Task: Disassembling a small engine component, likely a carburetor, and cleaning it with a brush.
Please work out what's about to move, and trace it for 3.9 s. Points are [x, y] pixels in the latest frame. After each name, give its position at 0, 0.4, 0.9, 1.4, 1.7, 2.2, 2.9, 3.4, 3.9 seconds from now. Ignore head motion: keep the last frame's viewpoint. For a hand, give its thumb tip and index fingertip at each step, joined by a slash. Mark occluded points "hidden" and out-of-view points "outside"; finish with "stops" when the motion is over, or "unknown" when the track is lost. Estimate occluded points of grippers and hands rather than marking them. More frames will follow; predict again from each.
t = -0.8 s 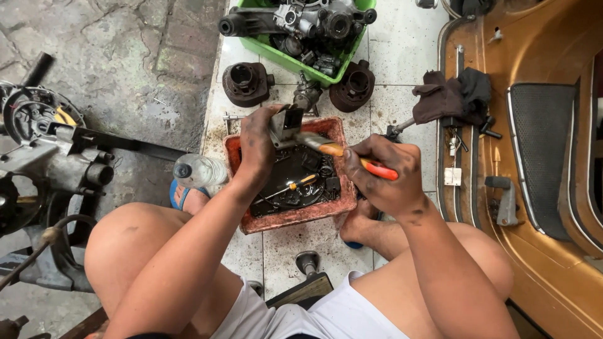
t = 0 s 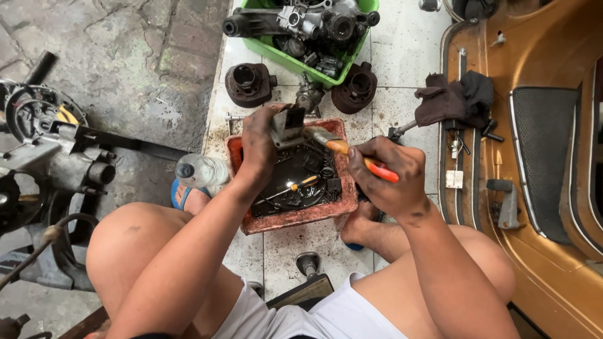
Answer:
orange-handled paintbrush: [351, 153] [342, 159] [346, 147] [352, 143] [352, 145] [346, 160] [347, 162] [364, 153] [348, 158]
left hand: [275, 113]/[294, 108] [273, 112]/[289, 113] [273, 112]/[280, 121] [290, 115]/[305, 133] [280, 113]/[294, 131] [285, 118]/[294, 130] [272, 114]/[283, 120] [273, 107]/[287, 111] [264, 90]/[296, 98]
right hand: [352, 156]/[356, 163] [347, 156]/[349, 162] [348, 149]/[348, 157] [359, 138]/[354, 148] [353, 145]/[349, 151] [346, 163]/[346, 166] [347, 160]/[347, 163] [362, 150]/[365, 157] [351, 158]/[351, 162]

